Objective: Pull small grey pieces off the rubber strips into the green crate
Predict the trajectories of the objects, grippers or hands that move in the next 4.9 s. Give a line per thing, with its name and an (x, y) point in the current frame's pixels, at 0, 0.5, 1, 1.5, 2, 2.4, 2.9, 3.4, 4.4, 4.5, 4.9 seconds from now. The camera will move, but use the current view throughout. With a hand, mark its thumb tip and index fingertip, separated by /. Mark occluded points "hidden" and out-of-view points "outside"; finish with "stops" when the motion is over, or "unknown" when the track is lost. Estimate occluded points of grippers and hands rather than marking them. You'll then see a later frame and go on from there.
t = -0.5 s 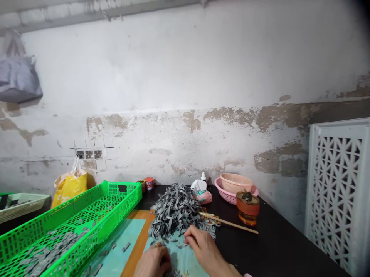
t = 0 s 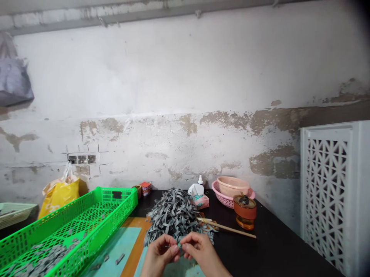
small grey rubber piece: (179, 245) (180, 250) (180, 252) (179, 251) (180, 249) (179, 252) (181, 253) (183, 261) (185, 265) (185, 264) (182, 260)
left hand: (180, 246)/(176, 249) (181, 248)/(182, 248) (181, 252)/(181, 249) (180, 254)/(180, 247) (182, 255)/(178, 241) (183, 258)/(180, 245) (180, 253)/(178, 246) (182, 257)/(178, 253) (187, 263)/(183, 261) (187, 262)/(182, 260) (182, 255)/(176, 256)
right hand: (181, 245)/(181, 246) (180, 249)/(182, 251) (181, 252)/(181, 254) (183, 252)/(179, 255) (181, 255)/(183, 246) (182, 256)/(183, 248) (185, 264)/(181, 253) (187, 268)/(186, 267) (185, 266)/(188, 265) (184, 267)/(187, 261) (186, 261)/(185, 263)

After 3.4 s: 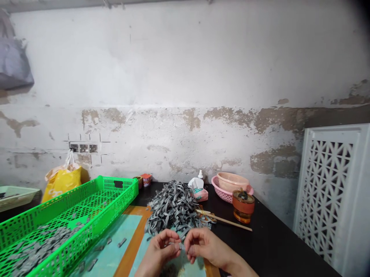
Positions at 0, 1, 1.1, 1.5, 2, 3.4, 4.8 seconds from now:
small grey rubber piece: (182, 247) (184, 251) (184, 250) (181, 246) (181, 237) (184, 241) (184, 236)
left hand: (182, 244)/(178, 240) (186, 249)/(182, 247) (186, 249)/(181, 246) (181, 242)/(175, 242) (183, 240)/(185, 241) (186, 243)/(186, 243) (186, 239)/(188, 235)
right hand: (186, 253)/(185, 253) (184, 252)/(187, 251) (183, 252)/(185, 247) (185, 247)/(184, 249) (183, 240)/(185, 240) (182, 246)/(186, 238) (184, 236)/(190, 233)

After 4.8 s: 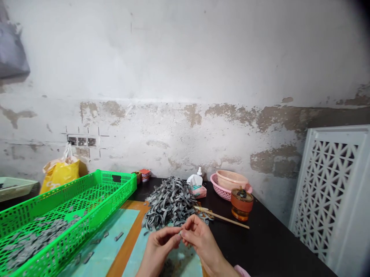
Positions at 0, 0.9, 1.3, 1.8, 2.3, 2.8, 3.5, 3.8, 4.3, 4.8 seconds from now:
small grey rubber piece: (181, 232) (181, 232) (178, 235) (178, 231) (180, 236) (180, 242) (181, 241) (180, 240) (177, 240) (176, 237)
left hand: (183, 235)/(185, 232) (182, 236)/(185, 232) (182, 236)/(184, 235) (180, 235)/(179, 232) (179, 236)/(180, 244) (180, 241)/(181, 252) (179, 242)/(181, 252) (176, 243)/(178, 248) (176, 240)/(177, 247) (176, 237)/(177, 245)
right hand: (182, 232)/(188, 229) (181, 234)/(187, 228) (181, 236)/(186, 230) (182, 232)/(185, 230) (183, 237)/(187, 231) (182, 244)/(187, 234) (184, 243)/(187, 234) (181, 244)/(182, 236) (184, 244)/(177, 244) (184, 241)/(176, 242)

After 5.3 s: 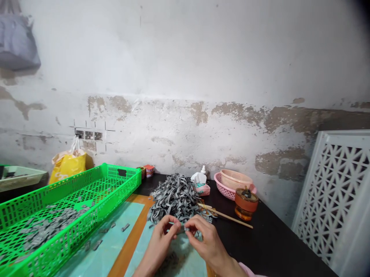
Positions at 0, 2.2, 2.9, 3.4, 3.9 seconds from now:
small grey rubber piece: hidden hidden (185, 221) (187, 225) (188, 229)
left hand: (181, 224)/(181, 227) (165, 252)/(164, 255) (183, 221)/(181, 218) (189, 224)/(188, 222) (190, 229)/(189, 229)
right hand: (190, 232)/(185, 231) (188, 222)/(186, 226) (187, 220)/(186, 222) (187, 224)/(188, 226) (188, 230)/(190, 226)

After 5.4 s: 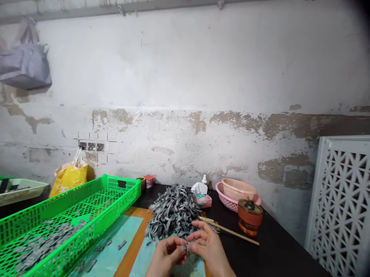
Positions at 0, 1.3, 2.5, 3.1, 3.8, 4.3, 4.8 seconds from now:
small grey rubber piece: (186, 247) (189, 255) (188, 245) (187, 245) (190, 251) (190, 259) (188, 254)
left hand: (189, 245)/(188, 250) (190, 253)/(189, 254) (185, 242)/(184, 245) (188, 244)/(190, 243) (191, 251)/(189, 251) (194, 259)/(186, 257) (189, 250)/(190, 253)
right hand: (186, 247)/(192, 226) (191, 259)/(192, 255) (192, 247)/(193, 250) (189, 248)/(189, 254) (190, 251)/(190, 251) (191, 255)/(192, 258) (191, 255)/(192, 259)

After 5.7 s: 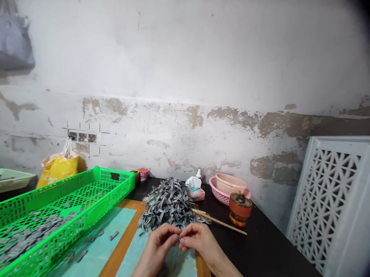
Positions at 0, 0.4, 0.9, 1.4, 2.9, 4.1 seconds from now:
left hand: (182, 236)/(183, 237) (182, 237)/(183, 236) (183, 237)/(183, 238) (185, 238)/(186, 236) (183, 242)/(183, 241) (181, 238)/(176, 245)
right hand: (179, 241)/(181, 238) (180, 240)/(181, 237) (180, 239)/(184, 234) (182, 239)/(188, 230) (182, 239)/(186, 234) (179, 241)/(175, 241)

